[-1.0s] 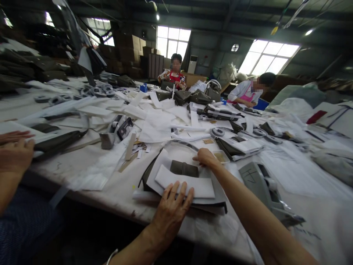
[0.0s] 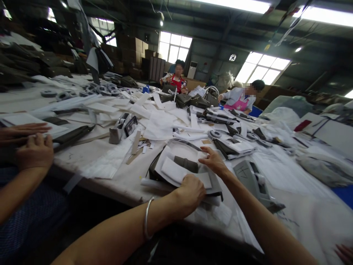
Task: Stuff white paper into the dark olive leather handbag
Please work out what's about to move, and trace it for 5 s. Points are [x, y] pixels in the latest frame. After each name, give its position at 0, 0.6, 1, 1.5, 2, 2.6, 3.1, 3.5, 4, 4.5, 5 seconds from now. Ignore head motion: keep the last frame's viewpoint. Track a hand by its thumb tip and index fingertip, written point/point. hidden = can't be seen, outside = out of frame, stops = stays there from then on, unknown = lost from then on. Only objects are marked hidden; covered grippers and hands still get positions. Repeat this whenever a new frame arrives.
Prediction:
thin white wrapping strip: [203, 159] [205, 161] [205, 163] [202, 169] [203, 174] [203, 179] [205, 181] [204, 186] [201, 206] [197, 204] [202, 192]
left hand: [198, 194]/[197, 193] [200, 174]/[198, 173] [201, 174]/[199, 172] [201, 175]/[198, 173] [194, 171]/[198, 168] [194, 170]/[199, 171] [202, 197]/[206, 191] [197, 199]/[201, 198] [201, 197]/[203, 196] [199, 191]/[200, 192] [202, 203]/[203, 193]
right hand: [199, 160]/[200, 149] [206, 152]/[207, 154] [206, 157]/[206, 158] [203, 173]/[200, 174] [205, 186]/[199, 185] [203, 194]/[197, 190] [205, 196]/[197, 191] [218, 227]/[210, 220] [208, 225]/[198, 220] [207, 229]/[193, 227] [206, 192]/[200, 190]

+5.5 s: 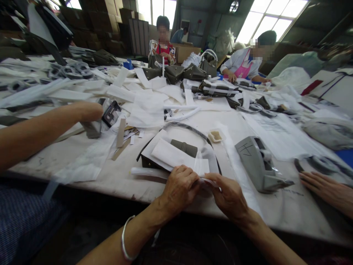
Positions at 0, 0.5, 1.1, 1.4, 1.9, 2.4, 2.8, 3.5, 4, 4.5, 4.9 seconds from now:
thin white wrapping strip: [202, 174] [202, 165] [203, 162] [204, 167] [203, 166] [204, 166] [203, 167] [203, 167] [201, 166] [202, 167] [200, 161]
piece of clear tape: hidden hidden hidden hidden [273, 170] [287, 188] [257, 178] [198, 162] [199, 156] [199, 162] hidden
left hand: [200, 183]/[197, 185] [197, 172]/[198, 172] [205, 184]/[204, 174] [204, 183]/[205, 174] [202, 181]/[204, 174] [203, 182]/[204, 174] [204, 184]/[205, 174] [204, 184]/[203, 174] [205, 184]/[203, 174] [204, 183]/[202, 175] [200, 181]/[200, 176]
right hand: [209, 182]/[203, 181] [201, 165]/[201, 168] [201, 158]/[203, 152] [274, 159]/[271, 156] [275, 167]/[271, 171] [295, 190]/[296, 196] [259, 178]/[260, 183] [199, 168]/[199, 164] [197, 151]/[194, 141] [200, 164]/[198, 153] [196, 162]/[190, 156]

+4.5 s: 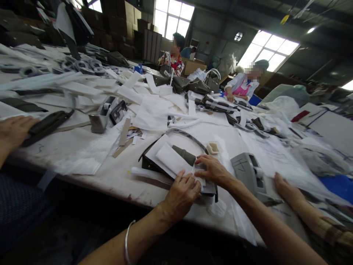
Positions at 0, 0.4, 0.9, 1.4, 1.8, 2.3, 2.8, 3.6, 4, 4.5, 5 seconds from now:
dark olive handbag with white padding: [179, 164] [177, 162] [187, 169] [190, 171] [191, 171] [192, 171] [195, 170] [186, 174] [186, 173] [184, 165] [179, 156]
thin white wrapping strip: [200, 176] [199, 170] [209, 176] [211, 175] [212, 175] [212, 175] [215, 175] [208, 179] [206, 178] [205, 160] [195, 150]
thin white wrapping strip: [238, 213] [238, 213] [238, 213] [238, 213] [238, 213] [238, 213] [238, 213] [238, 213] [238, 213] [235, 188] [200, 219]
left hand: [201, 191]/[200, 183] [197, 189]/[198, 185] [166, 176]/[170, 163] [162, 188]/[173, 174] [163, 177]/[169, 172] [160, 183]/[171, 174] [166, 178]/[174, 170] [152, 185]/[163, 179] [152, 187]/[162, 179] [149, 181]/[154, 170] [147, 177]/[144, 164]
right hand: [198, 173]/[197, 162] [196, 169]/[190, 164] [175, 181]/[176, 162] [176, 180]/[172, 165] [177, 181]/[169, 168] [178, 182]/[171, 170] [173, 181]/[174, 167] [212, 147]/[215, 142] [222, 152]/[222, 151] [232, 191]/[231, 189] [189, 203]/[186, 201]

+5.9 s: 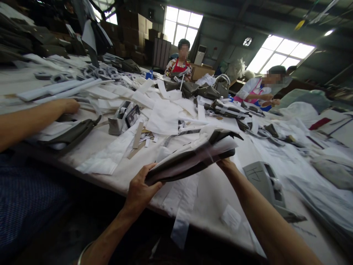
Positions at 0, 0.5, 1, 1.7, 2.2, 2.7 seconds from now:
dark olive handbag with white padding: [191, 156] [187, 154] [193, 159] [186, 176] [186, 175] [183, 173]
thin white wrapping strip: [205, 152] [197, 147] [206, 156] [207, 167] [207, 177] hidden
thin white wrapping strip: [188, 198] [177, 199] [174, 209] [174, 209] [184, 151] [174, 144]
left hand: [160, 179]/[157, 166] [160, 178]/[153, 165] [160, 180]/[159, 167] [171, 185]/[177, 178] stops

